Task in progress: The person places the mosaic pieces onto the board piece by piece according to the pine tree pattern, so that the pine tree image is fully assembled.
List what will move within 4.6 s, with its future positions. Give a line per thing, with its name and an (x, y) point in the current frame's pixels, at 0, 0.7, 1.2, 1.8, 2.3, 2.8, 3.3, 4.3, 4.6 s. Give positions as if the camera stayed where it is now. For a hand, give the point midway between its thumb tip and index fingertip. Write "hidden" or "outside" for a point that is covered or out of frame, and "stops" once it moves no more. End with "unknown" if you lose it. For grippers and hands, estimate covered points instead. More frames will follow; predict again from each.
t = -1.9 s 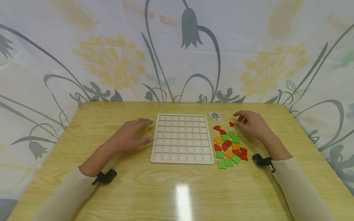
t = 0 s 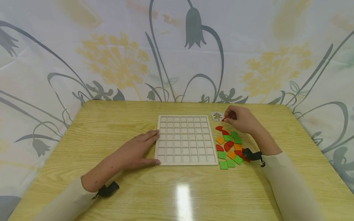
red triangle tile: (224, 120) (203, 115) (192, 115) (185, 116) (183, 120) stops
right hand: (226, 119) (205, 114) (194, 114) (187, 115) (186, 117) (185, 118) (185, 117) (201, 118) (209, 119)

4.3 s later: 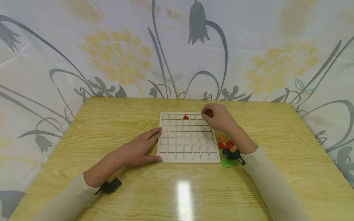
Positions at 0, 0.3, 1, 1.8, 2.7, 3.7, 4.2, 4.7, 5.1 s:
red quarter-circle tile: (222, 126) (222, 126) (222, 126) (220, 126) (221, 125) (207, 120) (199, 120) (195, 121) (193, 121)
right hand: (203, 116) (211, 117) (220, 120) (222, 127) (222, 128) (208, 120) (201, 119) (197, 119) (195, 119)

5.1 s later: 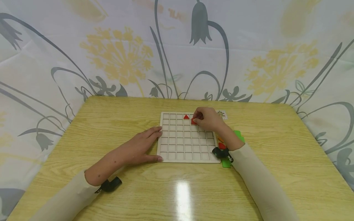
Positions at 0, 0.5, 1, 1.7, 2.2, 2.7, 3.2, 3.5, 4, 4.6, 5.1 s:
red quarter-circle tile: hidden hidden hidden hidden (227, 132) (227, 132) (226, 131) (225, 131) (219, 129) (205, 124) (196, 122)
right hand: (195, 120) (194, 121) (200, 121) (217, 125) (227, 129) (229, 132) (227, 134) (227, 133) (220, 129) (207, 124) (197, 120)

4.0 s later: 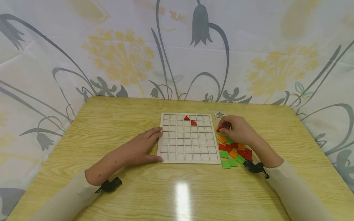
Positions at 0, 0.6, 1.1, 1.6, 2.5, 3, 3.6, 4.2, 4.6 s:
red quarter-circle tile: (219, 130) (205, 125) (196, 123) (188, 121) (180, 123) stops
right hand: (221, 129) (207, 125) (198, 121) (190, 119) (182, 120) (183, 121) (187, 122) (201, 128) (212, 136)

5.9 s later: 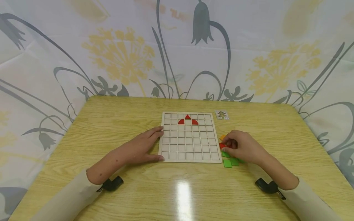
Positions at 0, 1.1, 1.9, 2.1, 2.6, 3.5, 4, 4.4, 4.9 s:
green square tile: (226, 154) (227, 153) (224, 150) (220, 147) (208, 135) (193, 124) (188, 120) stops
right hand: (224, 147) (227, 154) (224, 151) (220, 147) (208, 134) (194, 122) (190, 118) stops

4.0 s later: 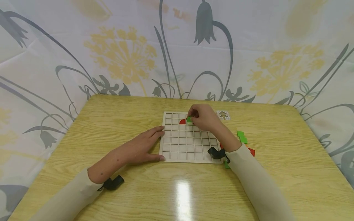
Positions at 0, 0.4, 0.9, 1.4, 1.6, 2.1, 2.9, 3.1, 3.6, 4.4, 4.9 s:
right hand: (191, 118) (191, 119) (190, 119) (190, 120) (191, 120) (202, 122) (223, 133) (228, 135) (236, 144) stops

